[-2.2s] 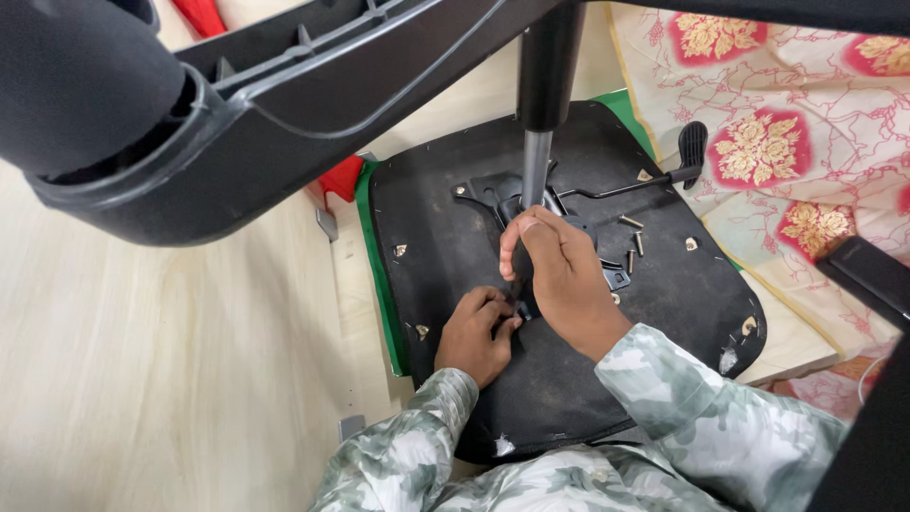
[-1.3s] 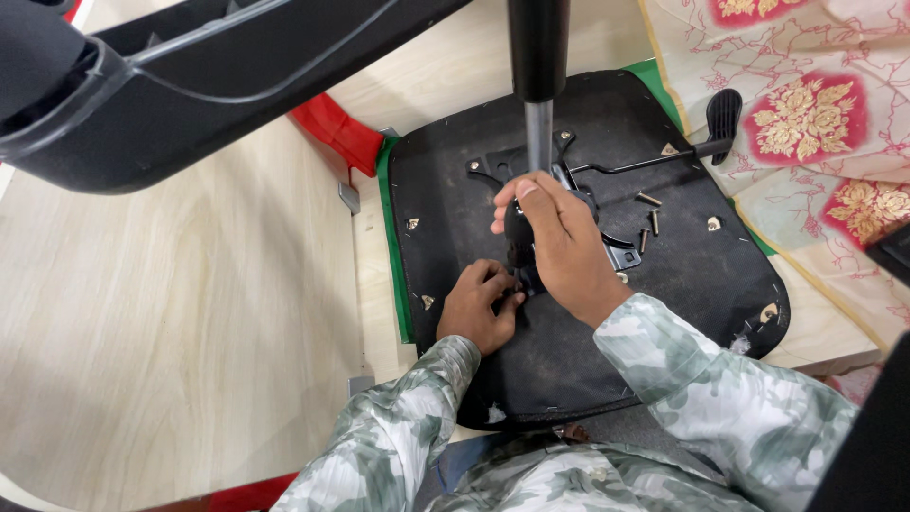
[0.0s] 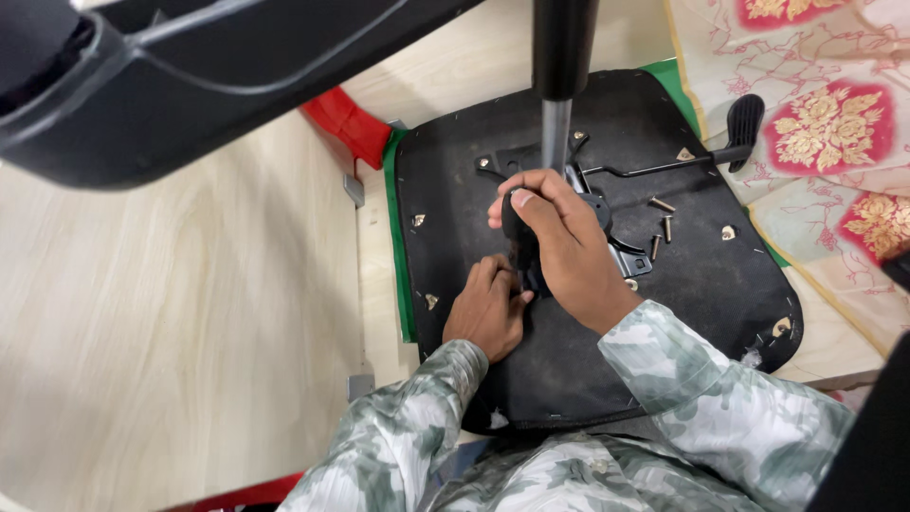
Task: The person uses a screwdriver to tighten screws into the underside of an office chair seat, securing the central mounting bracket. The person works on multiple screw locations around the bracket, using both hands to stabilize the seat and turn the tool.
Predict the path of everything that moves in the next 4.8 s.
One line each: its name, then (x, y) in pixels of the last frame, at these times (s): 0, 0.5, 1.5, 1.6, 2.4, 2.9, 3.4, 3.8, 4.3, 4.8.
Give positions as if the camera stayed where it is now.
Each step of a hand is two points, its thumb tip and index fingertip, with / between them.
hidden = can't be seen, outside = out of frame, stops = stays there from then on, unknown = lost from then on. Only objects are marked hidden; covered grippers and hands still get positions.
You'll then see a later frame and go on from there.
black-handled screwdriver: (515, 235) (525, 237) (523, 240) (519, 242) (517, 248) (527, 244) (508, 244) (511, 242) (504, 245) (517, 253)
right hand: (527, 198)/(507, 203) (505, 225)/(503, 218) (534, 205)/(507, 207) (528, 202)/(505, 211) (524, 215)/(502, 219) (540, 195)/(518, 206) (511, 213)/(501, 204) (494, 229)/(495, 224) (507, 218)/(502, 204) (504, 220)/(515, 215)

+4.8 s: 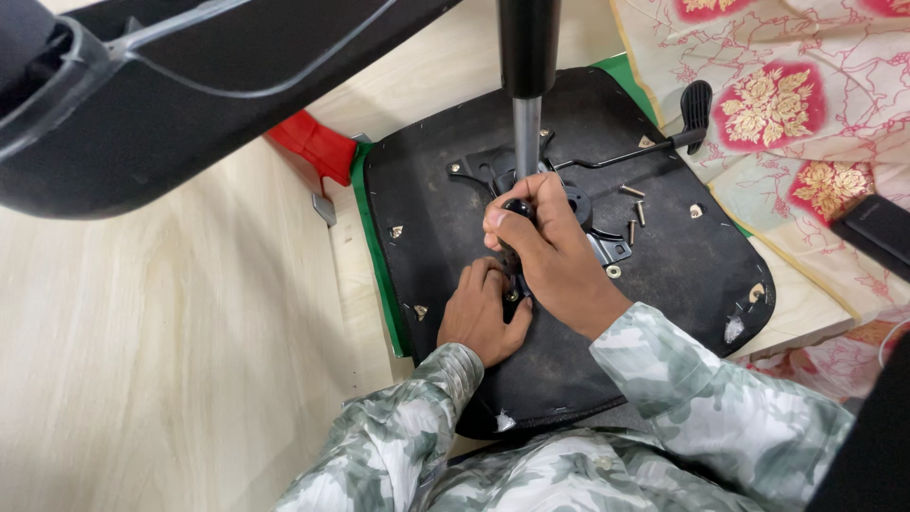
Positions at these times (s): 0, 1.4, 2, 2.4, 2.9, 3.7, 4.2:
right hand: (497, 215)/(506, 210) (495, 208)/(499, 203) (503, 218)/(484, 223) (491, 220)/(496, 209) (499, 219)/(499, 199) (522, 187)/(509, 189) (507, 217)/(498, 208)

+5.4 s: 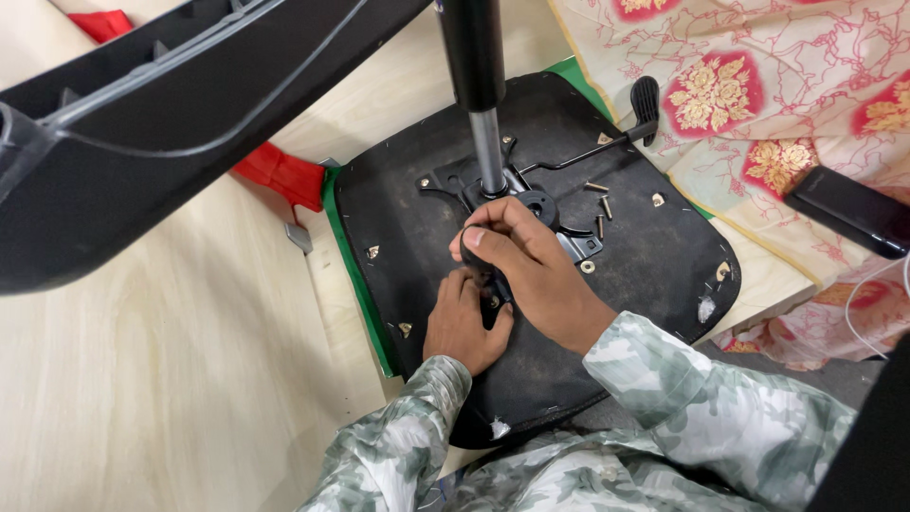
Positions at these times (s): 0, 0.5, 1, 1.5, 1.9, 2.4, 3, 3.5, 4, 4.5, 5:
black-handled screwdriver: (478, 259) (481, 239) (479, 254) (471, 252) (482, 250) (471, 244) (490, 237) (476, 247) (482, 245) (478, 246) (467, 249)
right hand: (479, 234)/(468, 237) (485, 185)/(462, 219) (468, 231)/(454, 225) (464, 224)/(460, 214) (488, 203)/(470, 233) (465, 215)/(452, 221) (505, 187)/(484, 204) (473, 212)/(462, 208) (478, 210)/(477, 211) (485, 201)/(471, 214) (470, 219)/(455, 217)

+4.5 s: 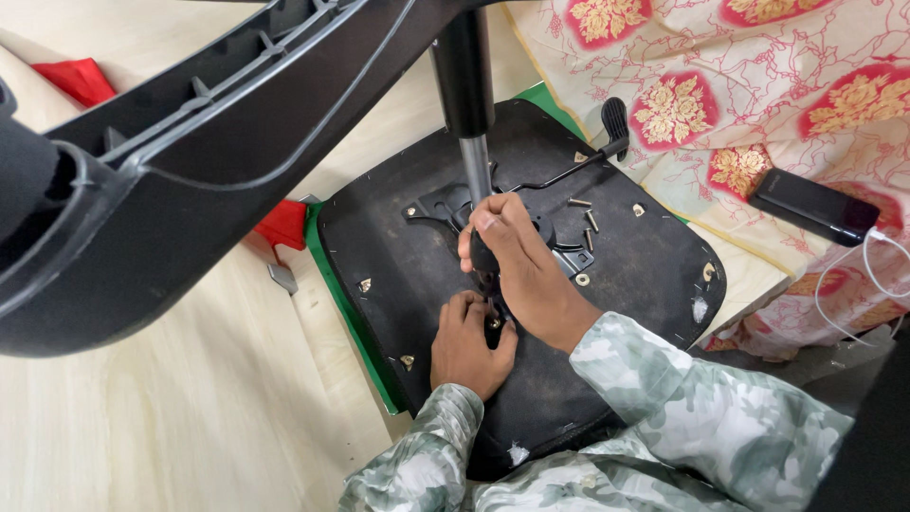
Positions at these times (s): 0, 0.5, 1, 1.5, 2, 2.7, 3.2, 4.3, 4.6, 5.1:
right hand: (489, 217)/(473, 231) (476, 236)/(459, 235) (476, 235)/(463, 237) (473, 236)/(452, 241) (495, 212)/(469, 235) (483, 231)/(470, 242) (500, 216)/(476, 237) (503, 209)/(469, 237) (497, 228)/(493, 230) (491, 220)/(469, 245)

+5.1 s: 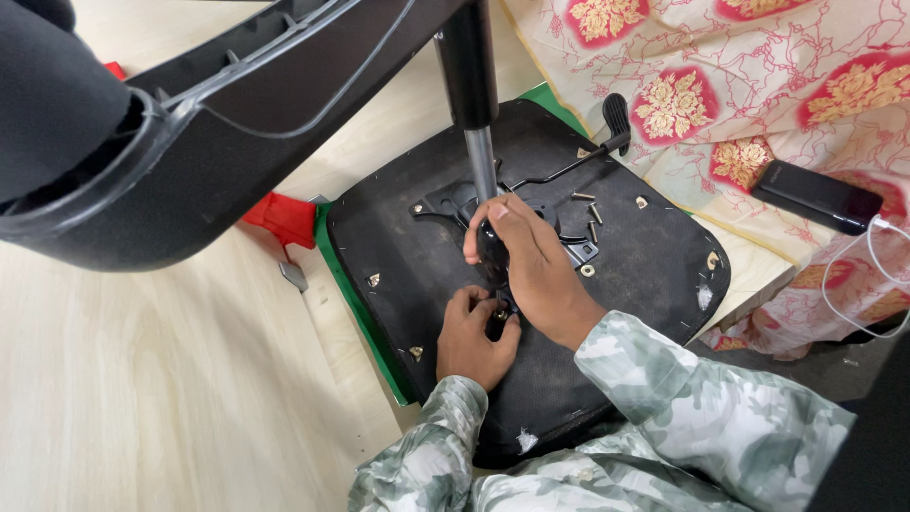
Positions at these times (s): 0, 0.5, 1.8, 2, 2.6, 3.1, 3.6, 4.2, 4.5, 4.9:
right hand: (498, 207)/(476, 233) (500, 206)/(476, 229) (506, 204)/(483, 213) (514, 198)/(481, 222) (494, 224)/(480, 235) (506, 202)/(477, 223) (498, 219)/(477, 223) (516, 204)/(484, 220) (490, 221)/(484, 223) (512, 209)/(490, 220)

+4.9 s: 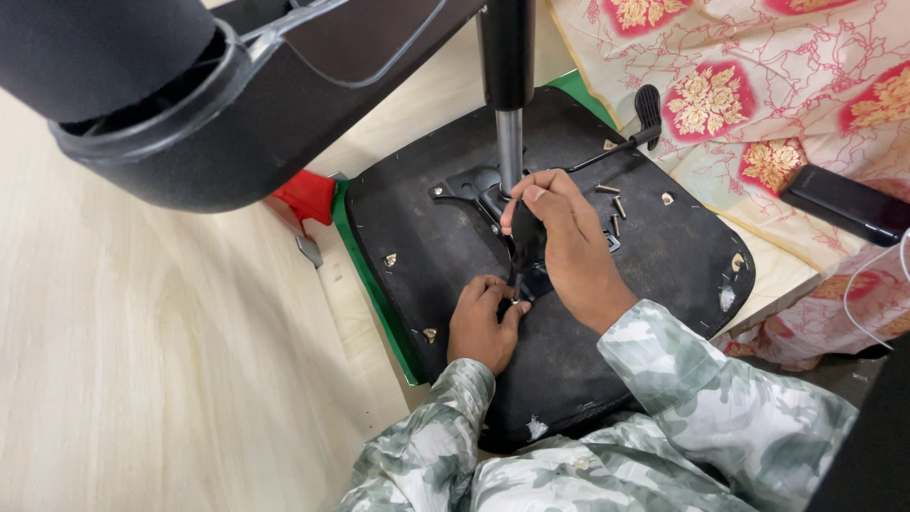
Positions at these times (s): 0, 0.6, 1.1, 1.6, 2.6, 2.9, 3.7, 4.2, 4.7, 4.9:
black-handled screwdriver: (526, 238) (518, 234) (523, 227) (523, 233) (505, 235) (506, 236) (523, 228) stops
left hand: (526, 305)/(511, 296) (526, 302)/(510, 291) (520, 301)/(510, 294) (515, 309)/(508, 272) (514, 304)/(506, 274) (518, 303)/(507, 276) (511, 312)/(508, 287) (521, 304)/(509, 299) stops
right hand: (538, 190)/(515, 200) (527, 185)/(495, 209) (546, 174)/(506, 194) (521, 202)/(500, 202) (500, 209)/(493, 199) (500, 206)/(492, 199) (543, 184)/(513, 187) (514, 191)/(494, 197) (519, 183)/(499, 191) (530, 170)/(498, 198)

